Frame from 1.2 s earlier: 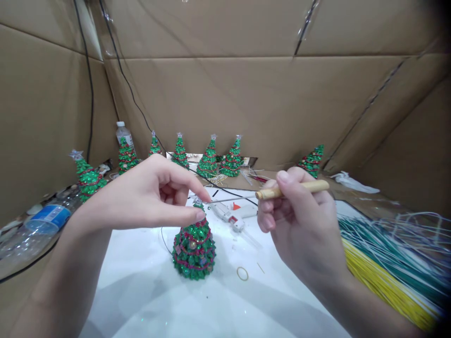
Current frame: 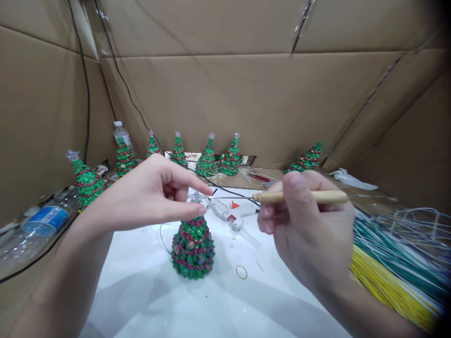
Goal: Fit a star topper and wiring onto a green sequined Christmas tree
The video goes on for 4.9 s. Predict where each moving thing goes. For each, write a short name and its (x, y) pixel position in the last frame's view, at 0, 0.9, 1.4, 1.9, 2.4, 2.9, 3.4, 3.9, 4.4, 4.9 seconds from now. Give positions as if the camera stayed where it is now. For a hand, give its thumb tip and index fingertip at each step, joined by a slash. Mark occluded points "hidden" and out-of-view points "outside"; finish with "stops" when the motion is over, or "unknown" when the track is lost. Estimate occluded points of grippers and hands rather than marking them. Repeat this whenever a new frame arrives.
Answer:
wooden-handled awl: (275, 197) (303, 189) (308, 190) (287, 187) (285, 182) (297, 179) (302, 172) (265, 203) (253, 219) (249, 205)
left hand: (202, 207)/(216, 202) (204, 195)/(231, 175) (196, 204)/(233, 180) (216, 184)/(219, 187) (216, 182)/(221, 190) (202, 166)/(201, 172) (167, 160)/(159, 165) (202, 181)/(196, 185) (205, 195)/(189, 205) (203, 194)/(182, 206)
right hand: (283, 172)/(290, 208) (353, 160)/(337, 203) (345, 153)/(341, 199) (302, 160)/(307, 201) (301, 155)/(291, 184) (304, 162)/(315, 192) (303, 155)/(320, 182) (256, 190)/(261, 204) (244, 212)/(254, 230) unknown

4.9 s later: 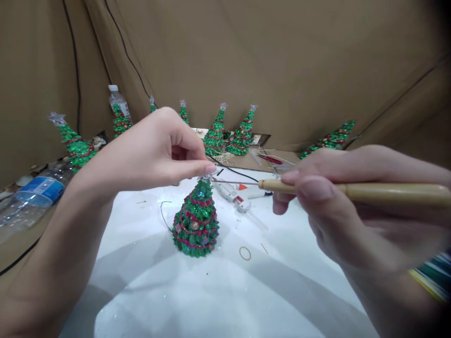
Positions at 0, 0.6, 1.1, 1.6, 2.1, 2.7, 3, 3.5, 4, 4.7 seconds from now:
green sequined Christmas tree with star topper: (197, 219) (194, 218) (190, 219) (190, 219) (195, 219) (200, 219) (199, 218) (202, 220) (202, 220) (207, 228)
wooden-handled awl: (290, 182) (279, 166) (252, 167) (290, 196) (289, 188) (253, 177) (279, 176) (302, 154) (372, 127) (380, 124)
left hand: (216, 168)/(187, 182) (217, 169)/(191, 180) (215, 168)/(191, 179) (212, 168)/(192, 180) (215, 168)/(186, 182) (218, 169)/(189, 181) (219, 170)/(193, 180) (224, 160)/(211, 165) (174, 113)/(156, 136) (221, 172)/(211, 185)

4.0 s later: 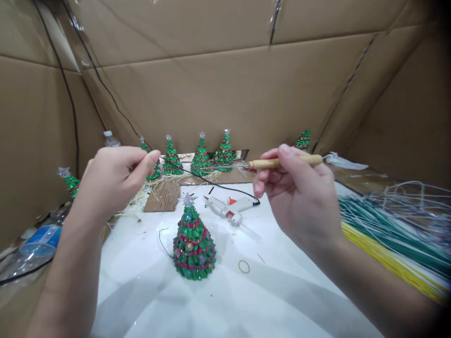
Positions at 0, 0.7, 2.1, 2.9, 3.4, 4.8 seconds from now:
green sequined Christmas tree with star topper: (193, 241) (196, 247) (186, 237) stops
wooden-handled awl: (266, 164) (269, 163) (243, 186) (229, 193) (225, 190) (224, 193)
left hand: (158, 161)/(147, 179) (197, 199)/(195, 209) (184, 193)/(173, 208) (182, 197)/(169, 215) stops
right hand: (275, 145)/(266, 161) (274, 147)/(265, 159) (244, 174)/(244, 186) (233, 181)/(229, 190) (226, 179)/(227, 187) (226, 184)/(222, 193)

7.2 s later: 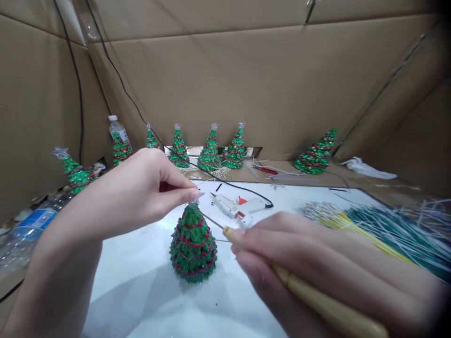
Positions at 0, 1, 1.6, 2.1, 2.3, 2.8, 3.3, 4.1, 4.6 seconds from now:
wooden-handled awl: hidden (239, 188) (259, 220) (242, 186) (234, 189) (233, 191) (232, 192) (232, 193) (238, 191)

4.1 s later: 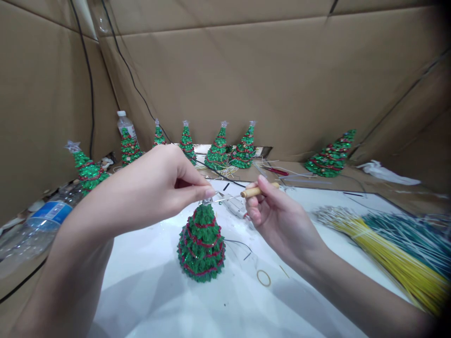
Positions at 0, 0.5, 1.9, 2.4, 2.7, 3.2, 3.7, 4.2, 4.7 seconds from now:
green sequined Christmas tree with star topper: (202, 241) (202, 241) (204, 251) stops
wooden-handled awl: (249, 193) (257, 192) (392, 187) hidden hidden hidden hidden hidden hidden
left hand: (211, 190)/(198, 213) (209, 190)/(197, 213) (214, 180)/(221, 176) (227, 199)/(236, 187) (237, 206)/(238, 216) (236, 206)/(232, 218) (228, 207)/(225, 225) (215, 192)/(216, 204) (168, 141)/(160, 159)
right hand: (259, 176)/(252, 193) (270, 173)/(256, 190) (403, 173)/(378, 168) unknown

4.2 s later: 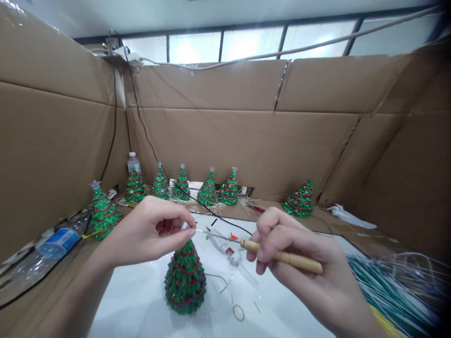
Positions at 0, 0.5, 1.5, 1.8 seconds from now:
wooden-handled awl: (258, 249) (261, 247) (281, 266) (287, 281)
left hand: (190, 229)/(191, 236) (168, 191)/(161, 201) (191, 230)/(191, 232) (190, 232)/(192, 234)
right hand: (265, 248)/(263, 267) (266, 246)/(263, 266) (290, 286)/(281, 289) (288, 300)/(281, 297)

